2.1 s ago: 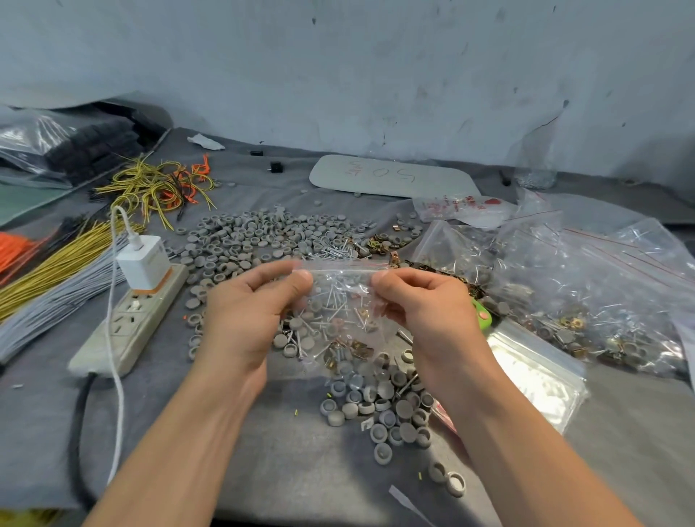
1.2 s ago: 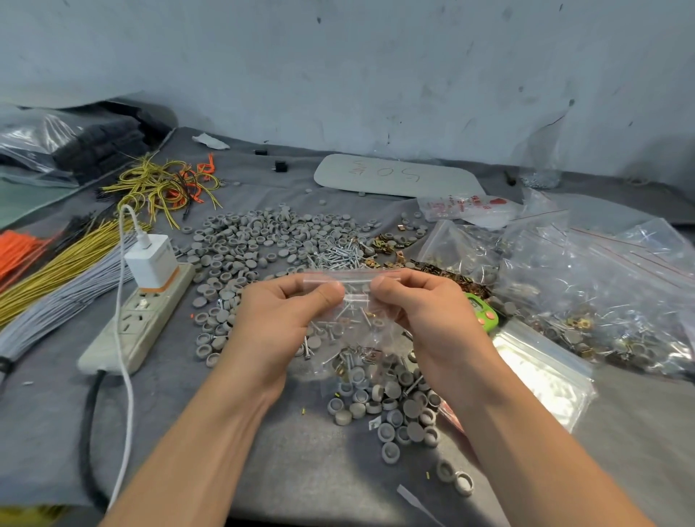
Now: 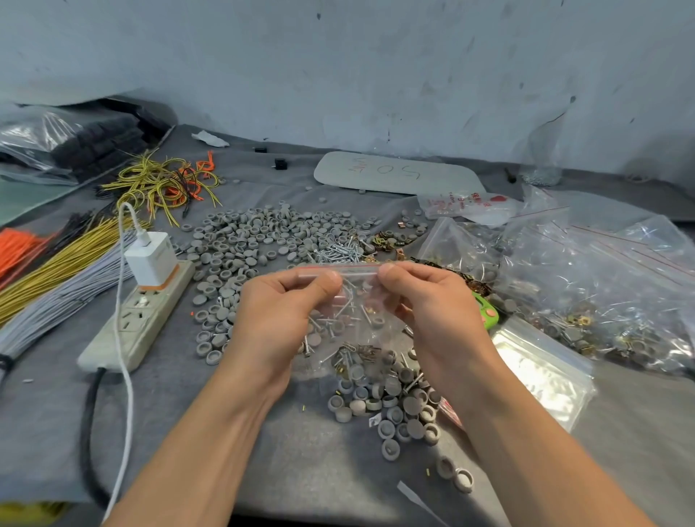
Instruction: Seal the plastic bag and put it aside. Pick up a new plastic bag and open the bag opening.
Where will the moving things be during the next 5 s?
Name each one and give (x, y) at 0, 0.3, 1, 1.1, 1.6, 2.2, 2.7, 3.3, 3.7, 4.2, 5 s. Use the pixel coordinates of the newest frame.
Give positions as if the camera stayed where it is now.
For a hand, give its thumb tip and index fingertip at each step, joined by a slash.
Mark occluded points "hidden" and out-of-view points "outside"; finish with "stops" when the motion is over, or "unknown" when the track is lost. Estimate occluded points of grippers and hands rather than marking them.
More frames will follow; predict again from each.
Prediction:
clear zip bag filled with hardware: (352, 324) (351, 321) (343, 322) (344, 322) (388, 281) (565, 284) (579, 298) (561, 298) stops
clear zip bag with red strip: hidden hidden hidden hidden hidden hidden hidden (500, 393) (511, 396) (466, 283) (366, 288)
left hand: (338, 280)/(343, 281) (321, 263)/(346, 279) (303, 251)/(347, 273) (303, 250)/(346, 269) (377, 309)/(375, 301) (547, 286)/(536, 275) (560, 329)/(569, 313) (458, 332)/(485, 319) (481, 389)/(488, 362) (459, 326)/(432, 292) (387, 284)/(374, 305)
right hand: (373, 274)/(368, 282) (377, 269)/(368, 279) (367, 281)/(358, 290) (370, 279)/(360, 291) (386, 305)/(377, 307) (582, 289)/(581, 286) (590, 344)/(569, 318) (511, 398)/(496, 365) (526, 359)/(523, 368) (477, 298)/(460, 298) (387, 306)/(378, 310)

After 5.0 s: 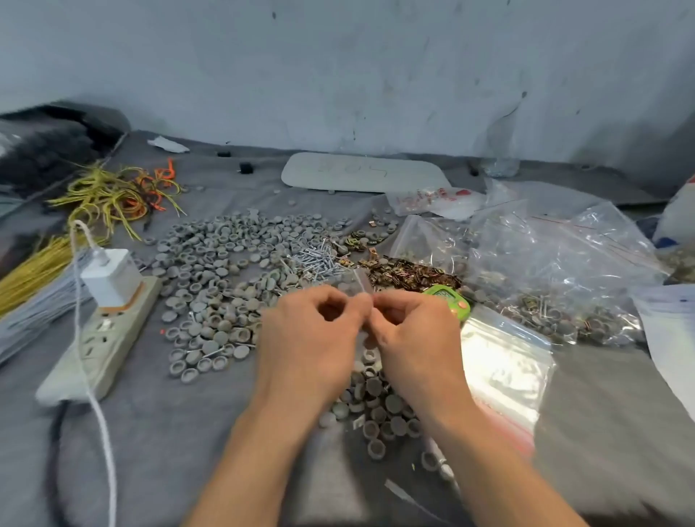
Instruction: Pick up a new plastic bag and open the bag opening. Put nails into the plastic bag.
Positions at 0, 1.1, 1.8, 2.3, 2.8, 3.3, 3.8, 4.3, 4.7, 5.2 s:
clear zip bag with red strip: (342, 291) (302, 305) (339, 324) (322, 292) (311, 295) (283, 286) (289, 324) (289, 339) (298, 350) (296, 350)
left hand: (362, 287)/(351, 308) (357, 317)/(358, 306) (318, 303)/(311, 325) (329, 314)/(338, 305) (360, 348)/(376, 280) (341, 339)/(349, 286) (321, 355)/(335, 295) (319, 363)/(312, 291) (329, 389)/(325, 296) (335, 373)/(331, 318)
right hand: (363, 308)/(355, 313) (346, 315)/(333, 329) (363, 311)/(370, 343) (338, 336)/(325, 323) (351, 305)/(358, 302) (330, 315)/(316, 317) (331, 327)/(317, 328) (326, 354)/(338, 363) (343, 329)/(343, 337) (314, 323)/(299, 321)

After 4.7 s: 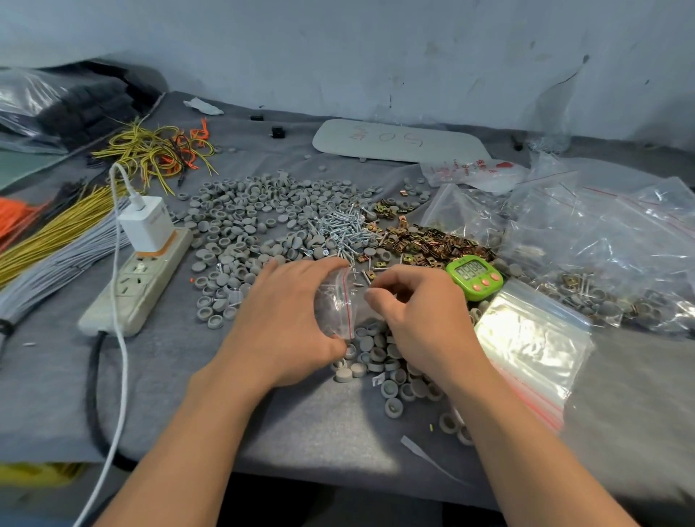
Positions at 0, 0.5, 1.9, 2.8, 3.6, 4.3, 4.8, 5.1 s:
clear zip bag with red strip: (320, 306) (319, 306) (306, 291) (319, 293) (317, 299) (319, 301) (314, 293) (327, 300)
left hand: (350, 345)/(352, 254) (357, 331)/(356, 276) (337, 315)/(336, 251) (338, 315)/(344, 258) (341, 320)/(340, 258) (334, 317)/(341, 261) (334, 311)/(337, 256) (349, 313)/(350, 266)
right hand: (368, 289)/(367, 297) (338, 280)/(323, 276) (352, 314)/(350, 312) (381, 271)/(371, 268) (360, 304)/(363, 311) (347, 275)/(333, 266) (360, 305)/(370, 312) (343, 288)/(340, 281)

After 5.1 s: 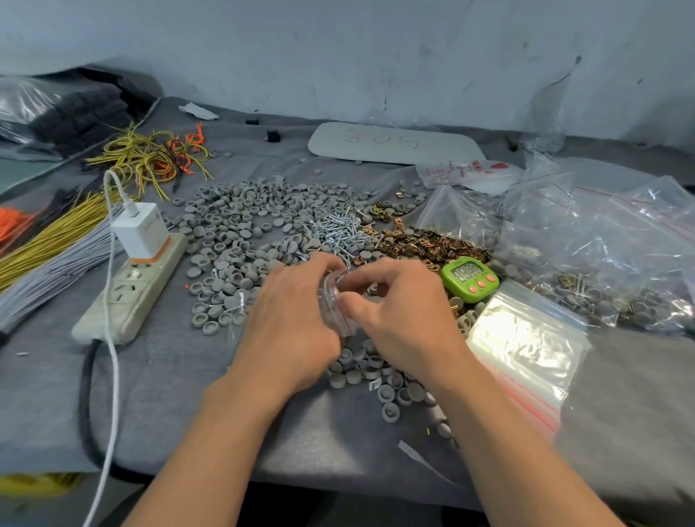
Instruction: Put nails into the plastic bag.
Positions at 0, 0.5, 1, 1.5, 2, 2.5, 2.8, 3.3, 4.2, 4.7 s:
clear zip bag with red strip: (323, 304) (305, 296) (319, 302) (233, 273) (248, 285) (313, 292) (309, 284) (299, 292) (288, 285) (296, 290)
left hand: (345, 317)/(345, 270) (323, 312)/(325, 260) (341, 320)/(345, 271) (260, 271)/(225, 227) (265, 288)/(249, 243) (329, 305)/(323, 256) (334, 296)/(317, 246) (300, 307)/(301, 240) (309, 295)/(299, 251) (315, 300)/(308, 256)
right hand: (338, 292)/(335, 285) (383, 315)/(378, 320) (336, 294)/(321, 283) (336, 288)/(319, 278) (346, 308)/(322, 297) (327, 266)/(322, 254) (345, 257)/(340, 255) (342, 268)/(342, 278) (354, 282)/(336, 276) (333, 268)/(322, 262)

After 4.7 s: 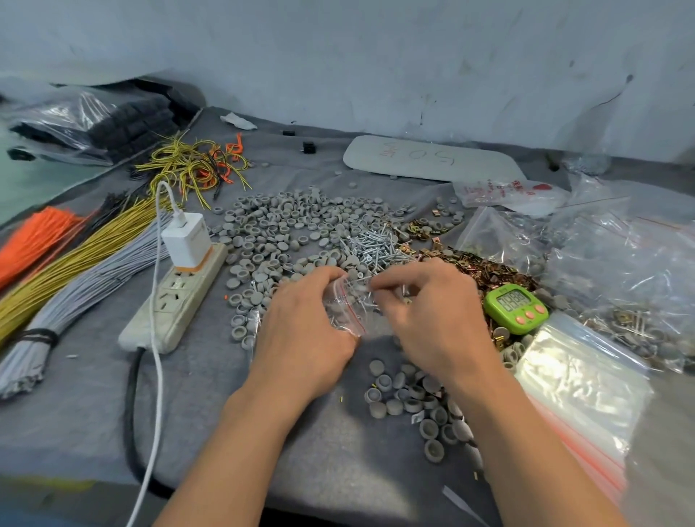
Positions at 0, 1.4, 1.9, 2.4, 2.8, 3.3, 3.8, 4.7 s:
right hand: (375, 289)/(365, 283) (409, 318)/(390, 316) (423, 313)/(404, 307) (404, 320)/(405, 324) (359, 291)/(350, 281) (371, 311)/(381, 306) (351, 303)/(346, 301) (366, 275)/(369, 285)

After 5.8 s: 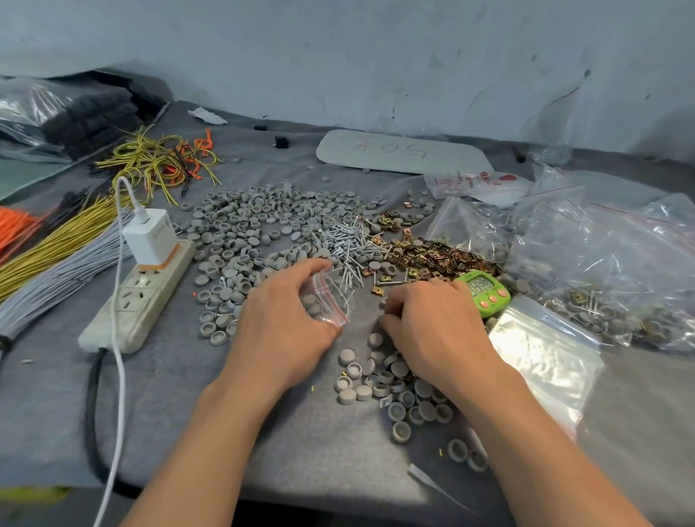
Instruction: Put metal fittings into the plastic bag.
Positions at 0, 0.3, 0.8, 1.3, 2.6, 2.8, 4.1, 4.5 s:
clear zip bag with red strip: (316, 302) (327, 309) (282, 346) (282, 349) (300, 300) (316, 288) (348, 310) (349, 311)
left hand: (337, 321)/(334, 257) (360, 332)/(334, 240) (404, 313)/(396, 281) (406, 289)/(403, 271) (327, 279)/(305, 242) (343, 300)/(332, 247) (391, 328)/(359, 279) (392, 330)/(362, 280)
right hand: (382, 311)/(386, 314) (408, 320)/(393, 318) (400, 293)/(394, 286) (394, 295)/(379, 297) (443, 293)/(435, 299) (450, 311)/(447, 318) (445, 309)/(425, 303) (445, 295)/(440, 315)

